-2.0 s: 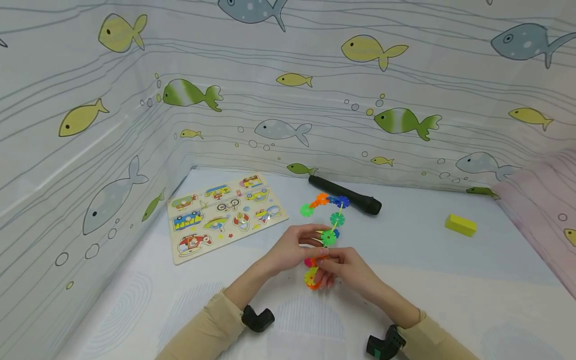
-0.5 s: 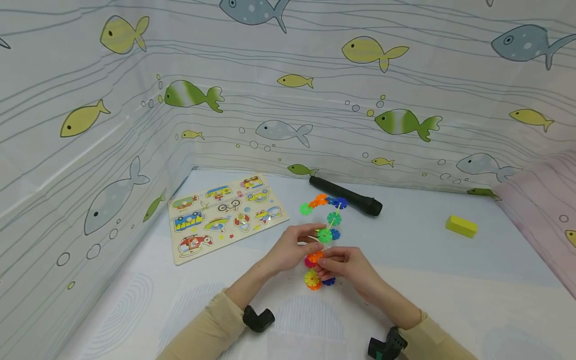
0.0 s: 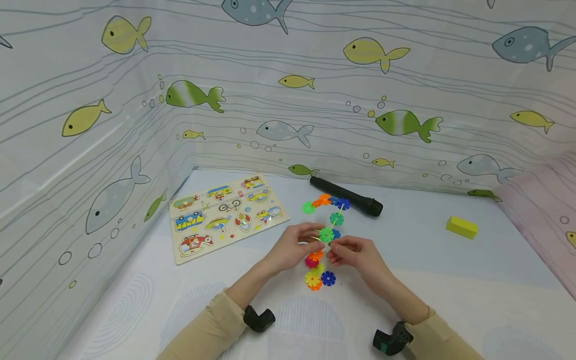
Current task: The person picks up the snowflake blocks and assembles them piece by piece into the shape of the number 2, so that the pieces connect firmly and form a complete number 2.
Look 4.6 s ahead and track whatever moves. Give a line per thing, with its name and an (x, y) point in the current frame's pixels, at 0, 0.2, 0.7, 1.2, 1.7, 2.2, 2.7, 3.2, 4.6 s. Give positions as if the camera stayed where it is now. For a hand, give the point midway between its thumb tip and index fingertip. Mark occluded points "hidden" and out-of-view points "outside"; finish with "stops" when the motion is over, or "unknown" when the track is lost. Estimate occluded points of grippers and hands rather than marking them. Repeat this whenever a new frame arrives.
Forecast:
light blue snowflake block: (336, 235) (335, 235) (335, 234) (335, 233) (336, 239) (320, 265) (312, 266) (313, 264) (313, 256)
right hand: (325, 248) (327, 246) (329, 243) (332, 233) (331, 238) (317, 263) (310, 264) (308, 262) (306, 261)

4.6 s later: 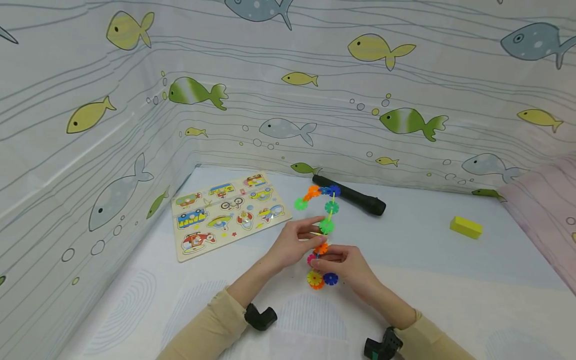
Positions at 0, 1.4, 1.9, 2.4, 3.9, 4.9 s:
multicolored snowflake block chain: (328, 224) (343, 229) (340, 225) (333, 214) stops
orange snowflake block: (321, 247) (331, 247) (328, 242) (323, 231) (329, 237) (328, 235)
dark blue snowflake block: (330, 278) (330, 278) (330, 278) (330, 276) (318, 260) (319, 258)
left hand: (321, 229) (327, 250) (324, 245) (319, 233) (326, 239) (325, 236)
right hand: (308, 260) (340, 232) (340, 230) (323, 279) (314, 263) (316, 256)

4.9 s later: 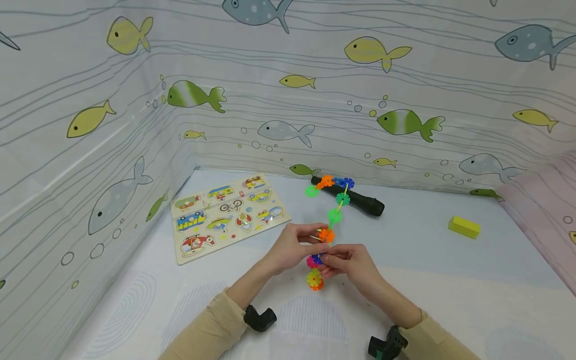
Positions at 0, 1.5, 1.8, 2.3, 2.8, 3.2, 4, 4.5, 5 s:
multicolored snowflake block chain: (335, 216) (310, 204) (310, 203) (311, 205) (319, 214) (326, 219) (336, 220) stops
orange snowflake block: (327, 236) (300, 220) (300, 220) (301, 221) (308, 229) (316, 234) (324, 234) stops
dark blue snowflake block: (318, 259) (291, 241) (292, 241) (293, 242) (299, 249) (306, 254) (314, 254) stops
dark green snowflake block: hidden (302, 236) (301, 240) (299, 248) (324, 267) stops
lime yellow snowflake block: hidden (310, 231) (309, 234) (309, 240) (335, 262) (342, 266) (326, 252) stops
left hand: (323, 237) (297, 221) (296, 221) (297, 221) (306, 230) (313, 237) (320, 234) stops
right hand: (315, 257) (301, 231) (297, 239) (296, 248) (322, 269) (330, 273) (326, 256) stops

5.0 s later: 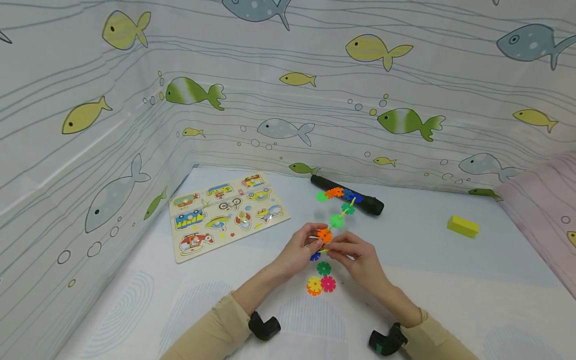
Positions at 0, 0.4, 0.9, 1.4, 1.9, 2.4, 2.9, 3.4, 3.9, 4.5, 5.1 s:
white snowflake block: hidden hidden hidden hidden hidden hidden (355, 270) (348, 269) (332, 255) (329, 254) (329, 252)
right hand: (323, 254) (323, 256) (324, 257) (324, 256) (321, 258) (340, 255) (353, 271) (344, 267) (330, 256) (327, 252) (327, 249)

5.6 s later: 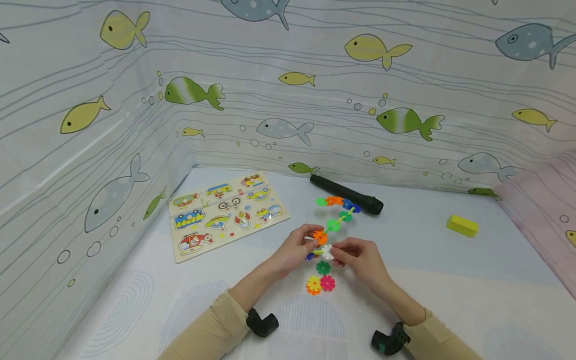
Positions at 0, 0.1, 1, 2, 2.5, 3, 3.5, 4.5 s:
multicolored snowflake block chain: (334, 225) (334, 226) (335, 227) (322, 230) (325, 233) stops
dark green snowflake block: (323, 267) (323, 267) (323, 267) (330, 285) (337, 293) stops
pink snowflake block: (328, 283) (328, 283) (328, 283) (334, 294) (344, 295) (340, 263) (334, 258) (334, 257)
left hand: (315, 236) (315, 236) (315, 237) (307, 240) (310, 246) (302, 260) stops
right hand: (326, 251) (326, 252) (325, 254) (322, 287) (332, 291) (336, 266) (331, 260) (328, 263)

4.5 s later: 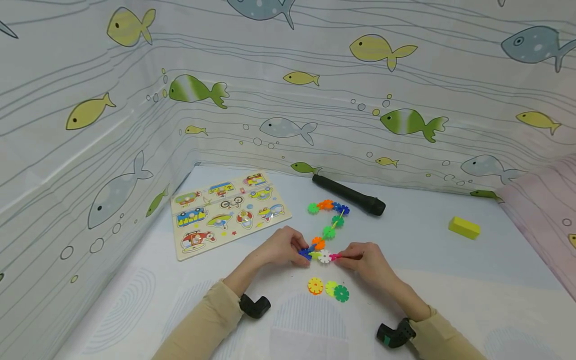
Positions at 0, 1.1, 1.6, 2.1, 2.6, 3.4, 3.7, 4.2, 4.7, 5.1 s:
dark green snowflake block: (341, 293) (341, 293) (341, 293) (343, 287) (349, 263) stops
right hand: (330, 263) (342, 265) (338, 292) (342, 287) (346, 262) (347, 259) (345, 259) (344, 259) (342, 262) (350, 253)

